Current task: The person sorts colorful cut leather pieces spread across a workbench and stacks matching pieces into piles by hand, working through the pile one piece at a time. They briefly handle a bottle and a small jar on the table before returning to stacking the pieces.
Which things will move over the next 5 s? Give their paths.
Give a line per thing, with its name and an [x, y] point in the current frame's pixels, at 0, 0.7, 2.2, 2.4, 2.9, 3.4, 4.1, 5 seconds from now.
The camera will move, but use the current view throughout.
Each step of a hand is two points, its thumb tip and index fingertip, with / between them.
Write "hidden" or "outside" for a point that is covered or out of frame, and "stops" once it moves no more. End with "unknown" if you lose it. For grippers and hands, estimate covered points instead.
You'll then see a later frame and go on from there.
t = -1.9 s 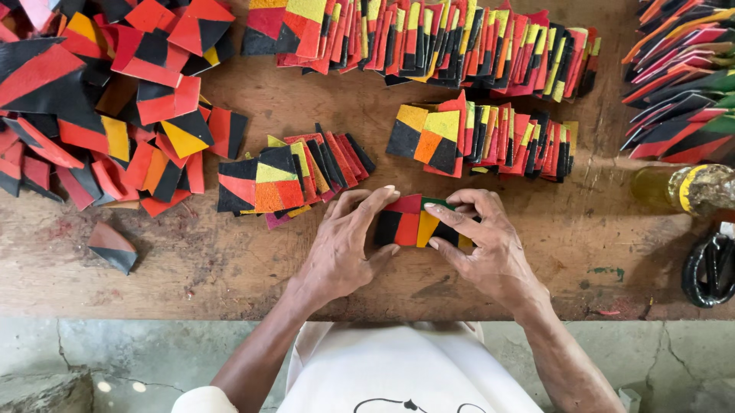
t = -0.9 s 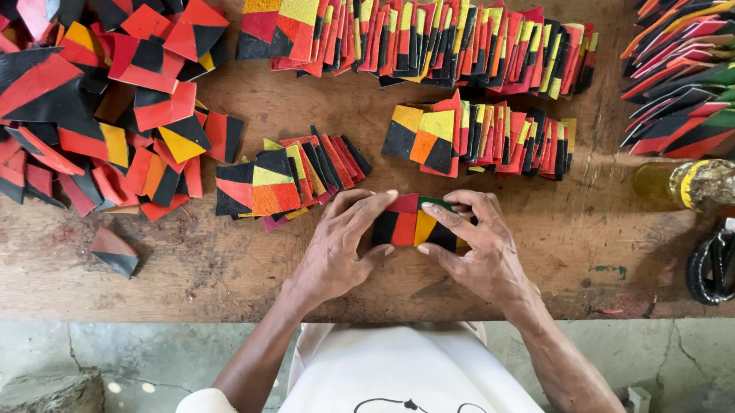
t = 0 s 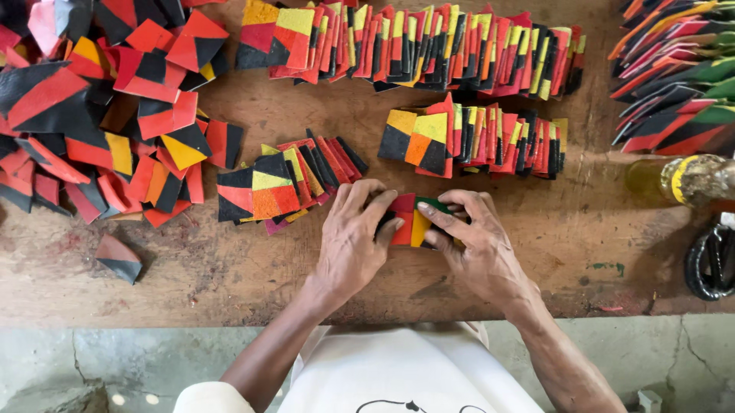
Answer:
patchwork leather strip with yellow stripes and green edge: [413, 223] [453, 227] [419, 233] [420, 235] [422, 237] [437, 197] [457, 195] [456, 191]
left hand: [396, 224]/[393, 193] [433, 223]/[424, 195] [408, 219]/[402, 185] [404, 214]/[404, 188] [412, 223]/[408, 203] [387, 188]/[384, 168] [416, 214]/[420, 179] [416, 200]/[420, 174]
right hand: [428, 238]/[421, 208] [608, 218]/[627, 194] [424, 222]/[428, 207] [425, 223]/[430, 208] [425, 222]/[429, 209] [518, 230]/[476, 165] [450, 206]/[460, 186] [445, 198]/[450, 182]

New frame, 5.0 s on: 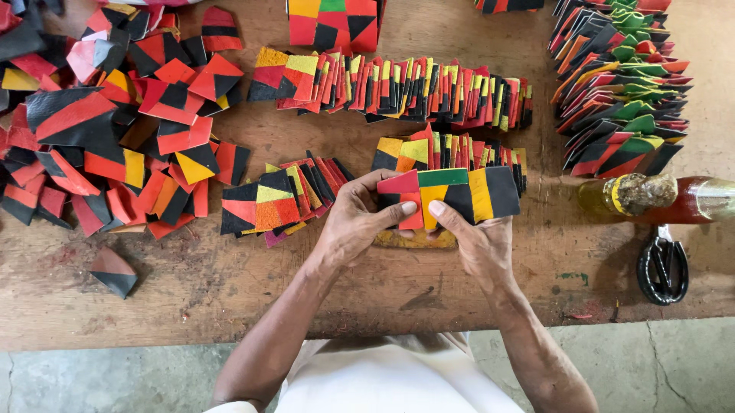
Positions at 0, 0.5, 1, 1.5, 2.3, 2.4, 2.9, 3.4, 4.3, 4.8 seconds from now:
patchwork leather strip with yellow stripes and green edge: [446, 197] [443, 194] [443, 192] [439, 199] [439, 195] [443, 193] [482, 224] [553, 241] [637, 271] [622, 175]
bottle of amber liquid with yellow cap: [697, 200] [697, 200] [697, 200] [697, 200] [697, 200] [697, 200] [697, 200] [697, 200] outside outside
small yellow jar with crusty top: [625, 196] [625, 196] [625, 196] [625, 196] [625, 196] [625, 196] [625, 196] [625, 196] [672, 231] [673, 231]
left hand: [412, 206]/[414, 185] [412, 219]/[410, 179] [414, 216]/[410, 172] [414, 215]/[405, 180] [411, 205]/[414, 190] [417, 224]/[415, 192] [456, 236]/[457, 219] [543, 237]/[549, 220] [665, 248]/[680, 210] [600, 177]/[611, 152]
right hand: [437, 203]/[441, 190] [434, 213]/[435, 200] [435, 212]/[437, 202] [423, 216]/[428, 204] [428, 206]/[431, 191] [432, 217]/[438, 193] [462, 239]/[463, 226] [665, 232]/outside [703, 216]/outside [640, 243]/[717, 214]

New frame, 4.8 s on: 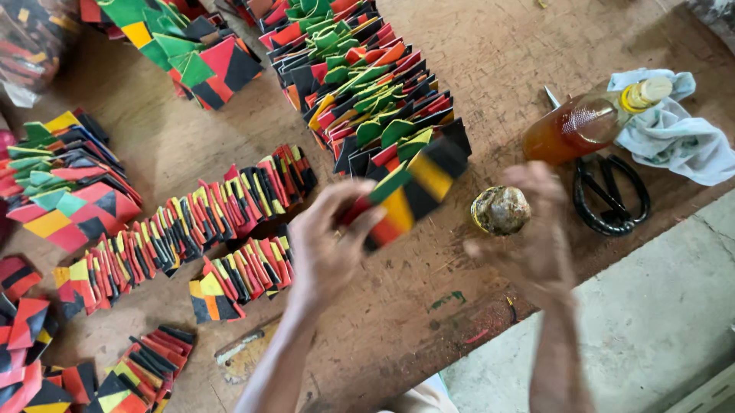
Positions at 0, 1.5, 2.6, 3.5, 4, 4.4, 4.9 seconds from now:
patchwork leather strip with yellow stripes and green edge: [404, 193] [429, 161] stops
red, orange, green and black leather piece: hidden hidden hidden hidden outside [190, 406] [241, 373]
brown and black leather piece: hidden hidden hidden hidden outside outside [148, 403]
small yellow jar with crusty top: [500, 211] [509, 198] stops
left hand: [378, 213]/[366, 188] [210, 389]/[183, 365] outside/[82, 400] [84, 403]/[75, 395] outside [172, 402]/[103, 383] [202, 399]/[174, 364]
right hand: [468, 248]/[530, 170] [259, 368]/[248, 325] [157, 398]/[113, 388] [185, 394]/[128, 393] [163, 400]/[124, 397] [212, 387]/[200, 344] [237, 378]/[221, 345]

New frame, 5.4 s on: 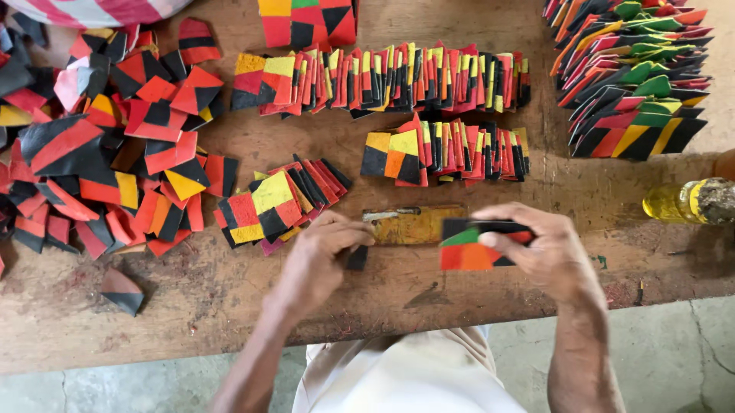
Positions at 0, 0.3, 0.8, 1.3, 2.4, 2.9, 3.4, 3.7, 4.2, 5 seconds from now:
red, orange, green and black leather piece: [480, 244] [434, 229] [435, 229] [445, 226] [424, 223] [421, 224] stops
brown and black leather piece: [356, 255] [335, 255] [299, 255] [299, 255] [299, 255] [299, 255] [299, 255] [313, 263] [334, 273] [375, 235]
left hand: [354, 249]/[372, 237] [381, 253]/[387, 228] [427, 252]/[439, 215] [434, 246]/[445, 212] [387, 244]/[398, 214] [377, 254]/[383, 211] [374, 253]/[390, 209] [353, 243]/[357, 223] [317, 293]/[336, 258] [374, 261]/[372, 224]
right hand: [479, 240]/[476, 211] [473, 219]/[477, 190] [487, 226]/[487, 196] [482, 240]/[481, 206] [435, 240]/[432, 203] [424, 248]/[415, 214] [429, 248]/[404, 220] [431, 247]/[406, 218] [418, 243]/[405, 216] [410, 251]/[399, 221]

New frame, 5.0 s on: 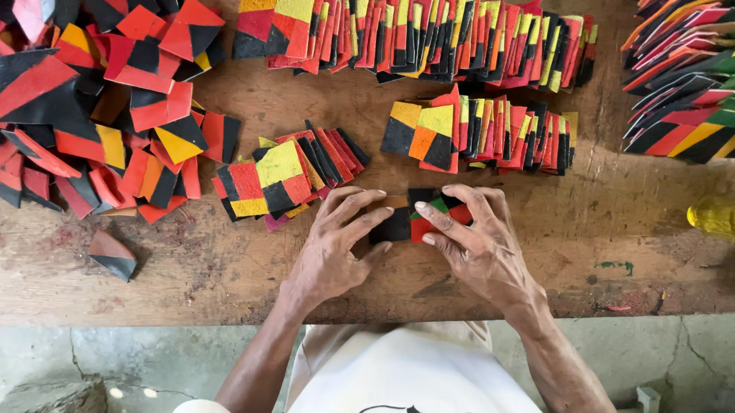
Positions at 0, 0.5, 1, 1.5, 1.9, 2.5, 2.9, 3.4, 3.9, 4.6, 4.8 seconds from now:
red, orange, green and black leather piece: [438, 215] [438, 215] [436, 214] [435, 214] [439, 221] [452, 238] [447, 236] [457, 231] [455, 227] [457, 235] [462, 229]
brown and black leather piece: [390, 221] [391, 220] [388, 219] [394, 215] [395, 218] [401, 224] [401, 218] [403, 211] [402, 209] [407, 220] [404, 213]
left hand: [386, 249]/[388, 210] [387, 247]/[385, 194] [383, 263]/[376, 190] [402, 230]/[391, 190] [403, 229]/[403, 202] [418, 228]/[406, 196] [420, 226]/[408, 189] [421, 212]/[408, 171] [423, 207]/[408, 173] [422, 222]/[418, 199] [426, 207]/[421, 176]
right hand: [425, 240]/[418, 208] [428, 241]/[419, 210] [426, 238]/[419, 208] [427, 237]/[419, 201] [433, 224]/[434, 186] [441, 234]/[438, 215] [437, 227]/[441, 214] [441, 213]/[445, 205] [438, 210]/[444, 202] [436, 219]/[441, 214] [486, 229]/[488, 168]

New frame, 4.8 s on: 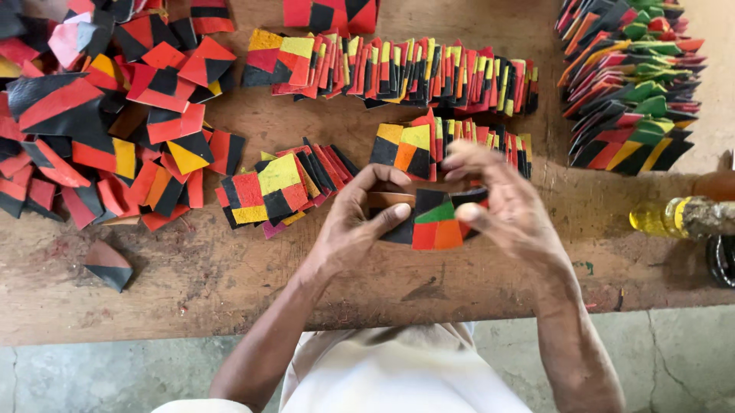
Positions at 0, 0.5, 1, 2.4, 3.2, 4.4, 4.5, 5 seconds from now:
red, orange, green and black leather piece: [443, 220] [481, 203] [480, 199] [486, 198] [485, 196] [493, 184] [494, 184] [507, 185]
brown and black leather piece: [392, 215] [406, 213] [406, 210] [411, 208] [408, 198] [418, 178] [418, 179] [436, 175]
left hand: [411, 208]/[406, 182] [420, 212]/[422, 185] [418, 215]/[421, 183] [426, 222]/[431, 195] [427, 214]/[422, 187] [430, 199]/[427, 170] [427, 194]/[428, 172] [455, 198]/[447, 172]
right hand: [462, 216]/[460, 169] [450, 215]/[454, 199] [447, 212]/[458, 191] [456, 216]/[452, 206] [446, 217]/[448, 204] [460, 201]/[458, 187] [463, 198]/[458, 186] [472, 192]/[467, 185]

